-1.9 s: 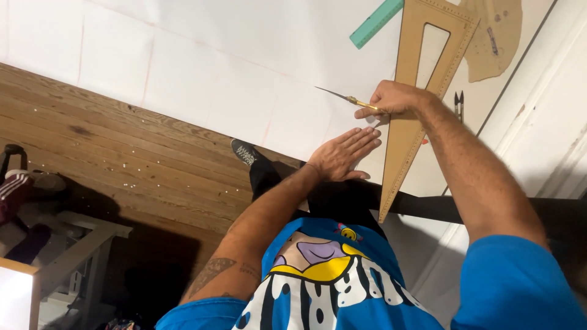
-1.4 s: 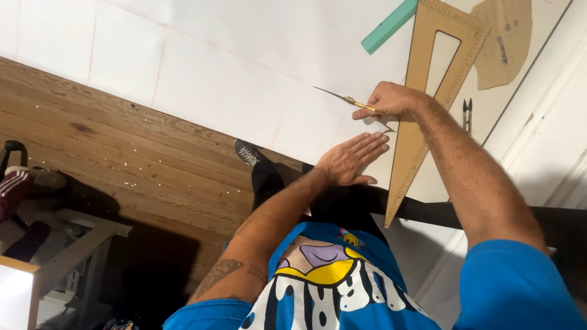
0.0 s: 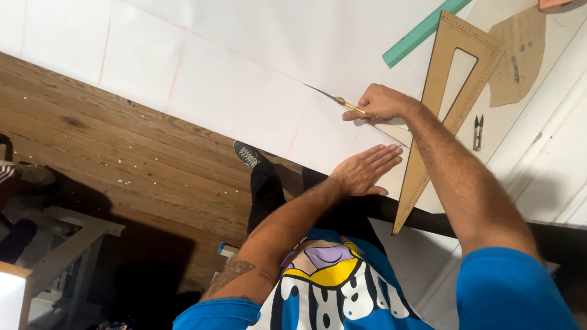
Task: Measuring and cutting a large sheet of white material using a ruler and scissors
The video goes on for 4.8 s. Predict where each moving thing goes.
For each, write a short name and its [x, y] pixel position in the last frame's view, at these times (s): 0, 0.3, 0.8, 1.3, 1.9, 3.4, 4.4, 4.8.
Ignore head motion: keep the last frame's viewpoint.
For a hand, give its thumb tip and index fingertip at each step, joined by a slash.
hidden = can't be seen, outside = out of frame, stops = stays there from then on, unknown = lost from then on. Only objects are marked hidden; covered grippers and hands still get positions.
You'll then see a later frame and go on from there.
gold-handled scissors: [343, 102] [334, 97] [320, 88] [303, 80] [280, 70] [267, 68] [245, 57] [236, 53]
left hand: [388, 199]/[401, 159] [386, 200]/[401, 158] [384, 199]/[399, 157] [378, 200]/[396, 156] [378, 201]/[394, 157] [238, 134]/[263, 113] stops
right hand: [342, 122]/[367, 125] [333, 117]/[357, 120] [320, 109]/[344, 112] [302, 101]/[328, 105] [278, 93]/[307, 96] [267, 90]/[288, 95] [261, 80]/[267, 85] [244, 75]/[261, 82]

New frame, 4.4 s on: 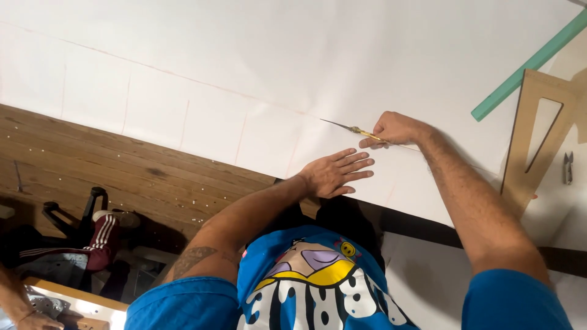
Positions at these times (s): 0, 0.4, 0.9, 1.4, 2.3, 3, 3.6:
gold-handled scissors: [358, 130] [349, 127] [336, 123] [321, 117] [297, 109] [276, 100] [250, 90]
right hand: [374, 149]/[378, 151] [359, 146]/[370, 148] [340, 142]/[358, 143] [322, 137]/[344, 138] [299, 129]/[322, 130] [280, 121]/[301, 120] [251, 112]/[278, 111]

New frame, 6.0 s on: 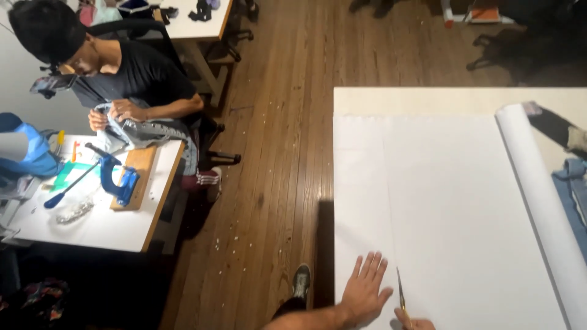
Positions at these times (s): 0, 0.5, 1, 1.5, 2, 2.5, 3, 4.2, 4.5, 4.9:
gold-handled scissors: [403, 303] [402, 306] [402, 300] [402, 293] [402, 284] [401, 271] [400, 257] [398, 230] [397, 222] [397, 213]
right hand: [394, 308]/outside [392, 310]/outside [396, 302]/outside [394, 295]/[399, 324] [394, 286]/[400, 315] [393, 274]/[400, 302] [392, 259]/[399, 287] [390, 231]/[397, 257] [389, 223]/[396, 249] [389, 215]/[396, 240]

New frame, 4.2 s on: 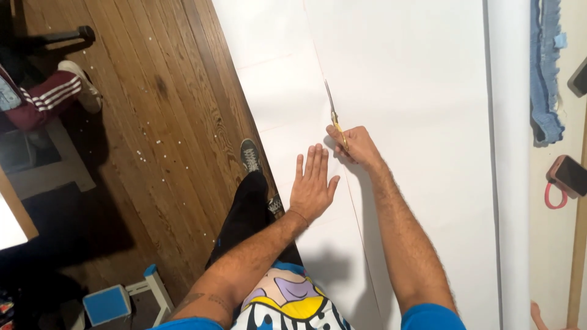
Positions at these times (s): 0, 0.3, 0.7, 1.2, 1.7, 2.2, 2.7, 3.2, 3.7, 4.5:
gold-handled scissors: [335, 119] [332, 109] [330, 97] [326, 80] [323, 61] [317, 43] [311, 16] outside outside outside
right hand: [326, 125]/[339, 151] [323, 116]/[337, 143] [321, 104]/[335, 132] [317, 88]/[331, 117] [313, 68]/[326, 100] [307, 49]/[321, 83] [300, 24]/[319, 58] outside/[312, 31] outside/[304, 4] outside

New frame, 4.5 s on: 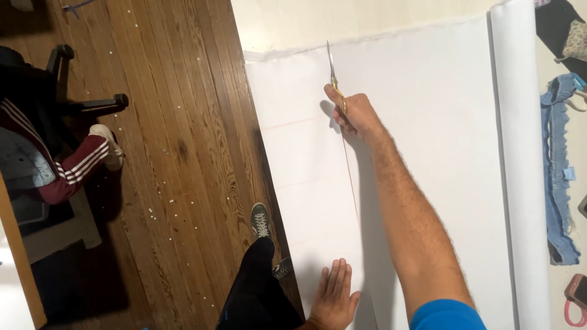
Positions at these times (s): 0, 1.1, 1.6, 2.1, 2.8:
gold-handled scissors: [335, 83] [385, 250] [330, 248] [281, 246] [210, 120]
right hand: [324, 87]/[337, 116] [352, 269]/[357, 244] unknown

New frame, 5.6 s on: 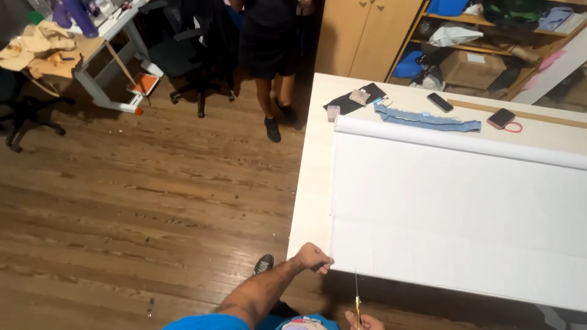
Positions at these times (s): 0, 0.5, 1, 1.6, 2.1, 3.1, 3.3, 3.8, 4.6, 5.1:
gold-handled scissors: hidden hidden [355, 301] [339, 302] [337, 275] [336, 265] [335, 265] [336, 259] [337, 245] [338, 246]
left hand: [334, 262]/[329, 265] [332, 261]/[328, 265] [330, 259]/[327, 264] [327, 266]/[327, 269] [326, 265]/[327, 266] [326, 264]/[327, 265] [326, 264]/[327, 265] [326, 263]/[327, 265] [325, 263]/[327, 265] [337, 229]/[330, 228]

